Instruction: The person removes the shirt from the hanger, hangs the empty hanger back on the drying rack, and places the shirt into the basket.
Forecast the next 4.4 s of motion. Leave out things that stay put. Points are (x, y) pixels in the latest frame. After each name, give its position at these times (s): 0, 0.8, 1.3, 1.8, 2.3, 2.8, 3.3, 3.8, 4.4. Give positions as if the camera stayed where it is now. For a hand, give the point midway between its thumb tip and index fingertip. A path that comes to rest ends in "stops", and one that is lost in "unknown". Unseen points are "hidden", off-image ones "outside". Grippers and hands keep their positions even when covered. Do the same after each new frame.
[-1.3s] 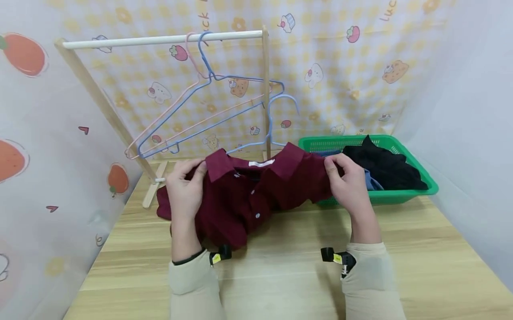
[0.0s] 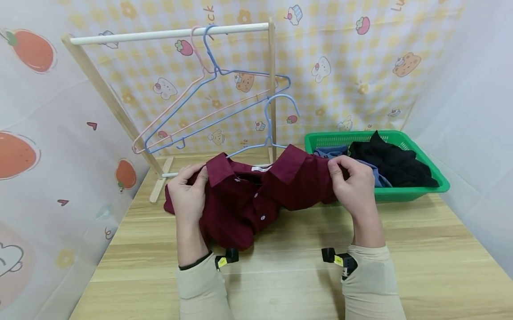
maroon collared shirt: (252, 196) (257, 200) (257, 200) (259, 201) (258, 201) (259, 201) (261, 202) (262, 203) (266, 204)
light blue hanger: (268, 158) (267, 161) (269, 162) (271, 164) (272, 164) (273, 165) (277, 166) (283, 166) (296, 168)
left hand: (204, 165) (204, 170) (205, 171) (207, 171) (209, 172) (211, 173) (215, 173) (219, 172) (230, 173)
right hand: (329, 165) (341, 170) (341, 171) (340, 171) (339, 170) (335, 170) (332, 169) (321, 157) (302, 153)

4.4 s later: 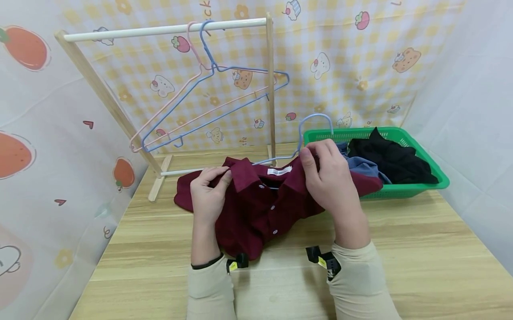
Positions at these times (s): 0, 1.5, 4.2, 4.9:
maroon collared shirt: (265, 203) (265, 209) (262, 217) (262, 217)
light blue hanger: (295, 166) (309, 166) (110, 83) (163, 85)
left hand: (228, 171) (218, 172) (40, 84) (96, 99)
right hand: (300, 151) (313, 152) (262, 75) (262, 76)

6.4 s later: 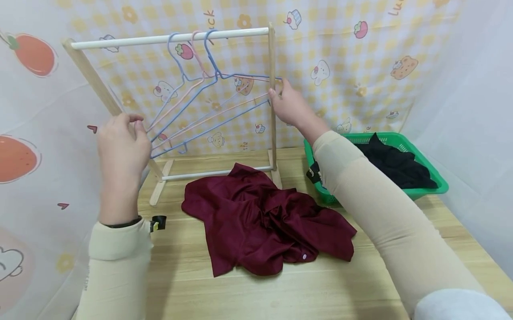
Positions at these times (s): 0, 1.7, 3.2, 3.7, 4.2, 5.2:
maroon collared shirt: (265, 220) (271, 230) (281, 250) (281, 249) (281, 248) (289, 236)
left hand: (135, 118) (268, 237) (277, 247) (267, 252) (263, 251) (270, 233)
right hand: (273, 83) (270, 233) (285, 248) (294, 248) (297, 249) (305, 235)

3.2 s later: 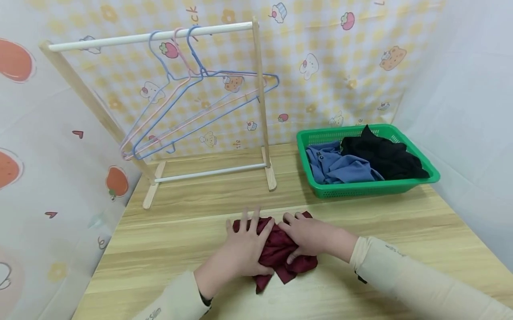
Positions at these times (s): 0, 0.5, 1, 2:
maroon collared shirt: (276, 248) (276, 247) (275, 246) (283, 234)
left hand: (272, 246) (262, 251) (258, 250) (264, 232)
right hand: (280, 246) (289, 246) (292, 247) (299, 232)

